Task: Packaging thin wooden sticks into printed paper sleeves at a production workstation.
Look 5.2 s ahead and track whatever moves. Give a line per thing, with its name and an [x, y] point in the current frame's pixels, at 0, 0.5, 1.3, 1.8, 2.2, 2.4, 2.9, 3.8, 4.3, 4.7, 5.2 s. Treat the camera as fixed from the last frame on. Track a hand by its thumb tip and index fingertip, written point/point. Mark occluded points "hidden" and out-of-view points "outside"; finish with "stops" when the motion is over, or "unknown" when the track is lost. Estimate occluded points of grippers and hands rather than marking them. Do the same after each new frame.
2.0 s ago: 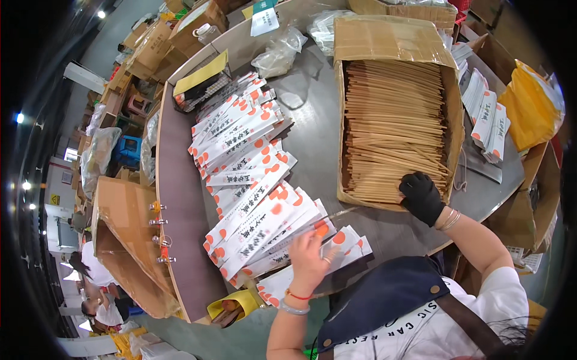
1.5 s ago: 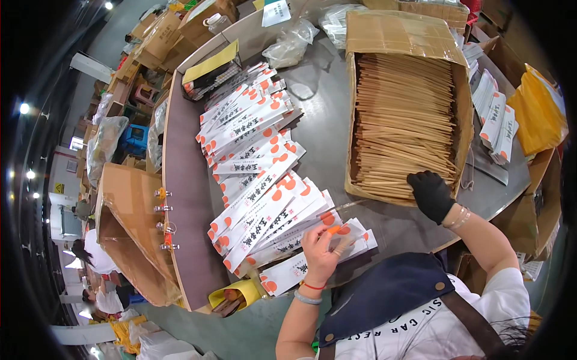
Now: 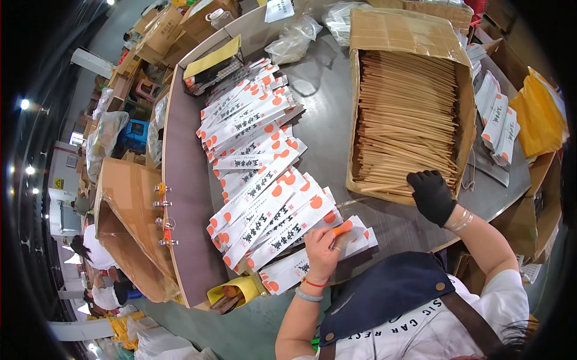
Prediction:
white and orange paper sleeve: [312, 256] [313, 256] [291, 232] [291, 232] [291, 232] [291, 232] hidden hidden hidden hidden hidden
white and orange paper sleeve: hidden hidden [313, 256] [312, 256] [317, 257] [318, 260] [290, 231] [290, 231] [290, 231] hidden hidden
white and orange paper sleeve: hidden hidden hidden hidden hidden hidden [313, 255] [313, 255] [323, 243] [248, 229] [248, 229]
pair of wooden chopsticks: [401, 189] [401, 219] hidden hidden hidden hidden hidden hidden hidden hidden hidden
pair of wooden chopsticks: hidden hidden hidden [403, 212] [386, 229] hidden hidden hidden hidden hidden hidden
pair of wooden chopsticks: hidden hidden hidden hidden hidden hidden hidden [407, 216] [385, 221] hidden hidden
left hand: [348, 240]/[340, 230] [347, 240]/[343, 235] [350, 239]/[339, 226] [348, 240]/[341, 234] [364, 244]/[360, 236] [365, 238]/[367, 232] [349, 239]/[341, 229] [350, 240]/[342, 236] [362, 237]/[364, 230] [351, 242]/[340, 230] [351, 238]/[341, 230]
right hand: [414, 193]/[411, 184] [414, 221]/[408, 213] [412, 190]/[409, 184] [412, 217]/[408, 208] [397, 227]/[392, 220] [387, 224]/[375, 198] [411, 188]/[410, 183] [409, 222]/[399, 209] [392, 220]/[387, 197] [415, 190]/[410, 175] [416, 184]/[414, 177]

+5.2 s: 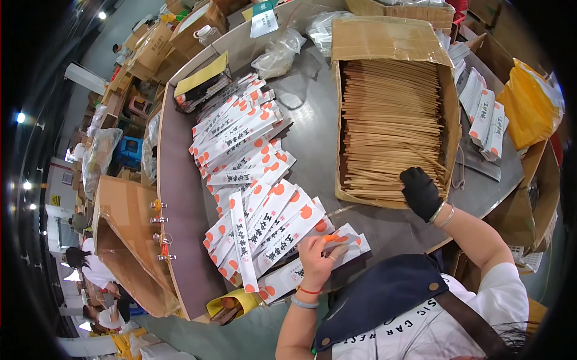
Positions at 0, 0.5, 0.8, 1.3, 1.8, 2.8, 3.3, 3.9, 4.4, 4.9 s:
pile of printed paper sleeves: [247, 178] [247, 178] [247, 178] [247, 178] [250, 178] [231, 129] [240, 135] stops
pair of wooden chopsticks: hidden hidden [390, 218] [377, 225] hidden hidden hidden hidden hidden hidden
left hand: [344, 245]/[333, 238] [341, 247]/[332, 244] [341, 247]/[334, 241] [347, 244]/[343, 238] [288, 252]/[267, 223] [245, 159]/[236, 133] [285, 189]/[278, 165] [335, 249]/[326, 234] [340, 247]/[330, 234] [342, 247]/[332, 237]
right hand: [405, 188]/[402, 181] [415, 185]/[410, 176] [410, 217]/[405, 209] [399, 224]/[396, 219] [397, 181]/[391, 155] [399, 147]/[399, 141] [463, 198]/[465, 195] [428, 180]/[431, 155] [380, 187]/[376, 147] [384, 193]/[381, 162]

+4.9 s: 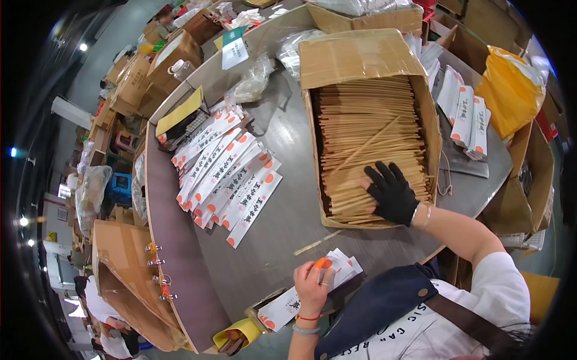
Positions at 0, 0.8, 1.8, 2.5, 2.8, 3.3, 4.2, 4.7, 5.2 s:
white and orange paper sleeve: [303, 291] [303, 292] [299, 294] [229, 250] stops
white and orange paper sleeve: hidden hidden hidden [303, 292] [302, 290] [301, 291] [297, 294] [301, 293] [306, 280]
pair of wooden chopsticks: hidden hidden hidden hidden [380, 206] [377, 238] [377, 238] [381, 244] hidden
left hand: [334, 271]/[323, 262] [337, 275]/[325, 268] [336, 275]/[331, 272] [331, 272]/[320, 261] [332, 274]/[323, 265] [338, 273]/[326, 265] [332, 271]/[323, 270] [338, 276]/[331, 272] [351, 266]/[347, 256]
right hand: [370, 213]/[362, 183] [382, 192]/[381, 186] [381, 251]/[376, 245] [392, 212]/[388, 199] [393, 206]/[392, 200] [394, 235]/[389, 231] [391, 238]/[391, 231] [401, 238]/[401, 232] [378, 238]/[372, 219]

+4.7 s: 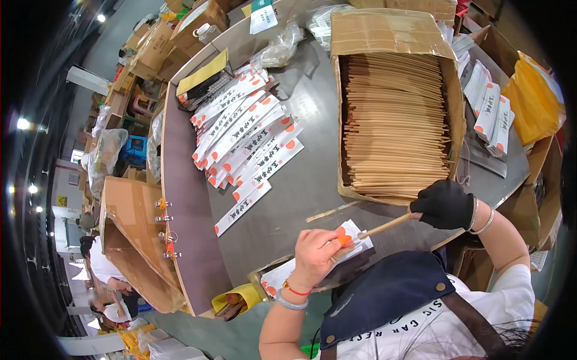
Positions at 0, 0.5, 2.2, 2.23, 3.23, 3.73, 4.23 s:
white and orange paper sleeve: [311, 259] [319, 245] [252, 214] stops
white and orange paper sleeve: hidden hidden [311, 260] [311, 260] [307, 258] [313, 244] [272, 215]
pair of wooden chopsticks: hidden hidden hidden hidden [392, 218] [376, 222] hidden
left hand: [350, 247]/[343, 242] [363, 239]/[362, 228] [344, 237]/[336, 227] [337, 237]/[327, 227] [341, 244]/[334, 240] [356, 237]/[355, 231] [344, 244]/[334, 234]
right hand: [417, 218]/[417, 212] [393, 215]/[391, 195] [402, 199]/[397, 182] [410, 189]/[406, 176] [407, 220]/[397, 211] [379, 220]/[373, 204] [411, 183]/[407, 179]

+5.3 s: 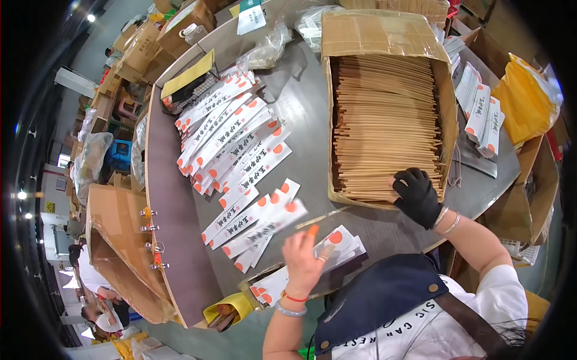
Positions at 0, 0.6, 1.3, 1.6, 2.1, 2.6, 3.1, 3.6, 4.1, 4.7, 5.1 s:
white and orange paper sleeve: [265, 229] [248, 225] [248, 225] [248, 225] hidden hidden hidden hidden hidden hidden hidden
white and orange paper sleeve: [303, 266] [301, 267] [310, 264] [291, 238] [235, 222] stops
white and orange paper sleeve: hidden hidden hidden [303, 267] [301, 265] [307, 265] [260, 234] [260, 234] [260, 234] [260, 234] hidden
white and orange paper sleeve: hidden hidden hidden hidden hidden hidden [301, 266] [301, 265] [302, 265] [305, 260] [252, 227]
pair of wooden chopsticks: hidden hidden hidden hidden hidden hidden hidden [389, 197] [383, 226] [382, 223] hidden
left hand: [329, 244]/[320, 233] [340, 249]/[330, 241] [359, 248]/[355, 244] [340, 243]/[334, 230] [338, 250]/[329, 247] [350, 252]/[345, 246] [331, 245]/[322, 237] [339, 247]/[329, 239] [344, 249]/[335, 246] [353, 247]/[354, 240] [333, 249]/[325, 236]
right hand: [394, 197]/[390, 178] [400, 192]/[399, 186] [385, 239]/[385, 231] [382, 220]/[375, 203] [405, 196]/[403, 188] [390, 237]/[388, 230] [399, 194]/[396, 179] [403, 200]/[400, 192] [397, 225]/[394, 220] [398, 207]/[389, 182] [396, 183]/[396, 179]

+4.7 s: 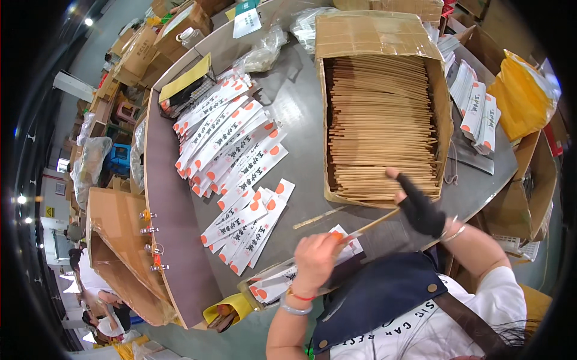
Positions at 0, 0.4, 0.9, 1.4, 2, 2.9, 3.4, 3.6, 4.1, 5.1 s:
white and orange paper sleeve: [302, 260] [249, 229] [249, 229] [249, 229] [249, 229] [249, 229] hidden hidden hidden hidden
white and orange paper sleeve: hidden [300, 265] [299, 268] [300, 267] [298, 267] [307, 254] [259, 233] [259, 233] [259, 233] hidden
white and orange paper sleeve: hidden hidden hidden hidden hidden hidden [301, 267] [300, 267] [302, 266] [239, 244]
pair of wooden chopsticks: hidden hidden hidden hidden hidden hidden hidden [386, 199] [375, 232] hidden
left hand: [349, 246]/[349, 239] [330, 249]/[321, 236] [331, 254]/[322, 246] [331, 254]/[324, 246] [336, 254]/[326, 249] [343, 249]/[344, 240] [333, 248]/[322, 241] [336, 254]/[326, 249] [340, 254]/[334, 249] [335, 252]/[324, 249]
right hand: [392, 205]/[382, 181] [390, 183]/[391, 179] [460, 210]/[459, 200] [427, 201]/[428, 190] [399, 192]/[393, 185] [360, 254]/[342, 226] [398, 183]/[395, 176] [405, 202]/[400, 196] [392, 226]/[388, 222] [452, 186]/[453, 179]

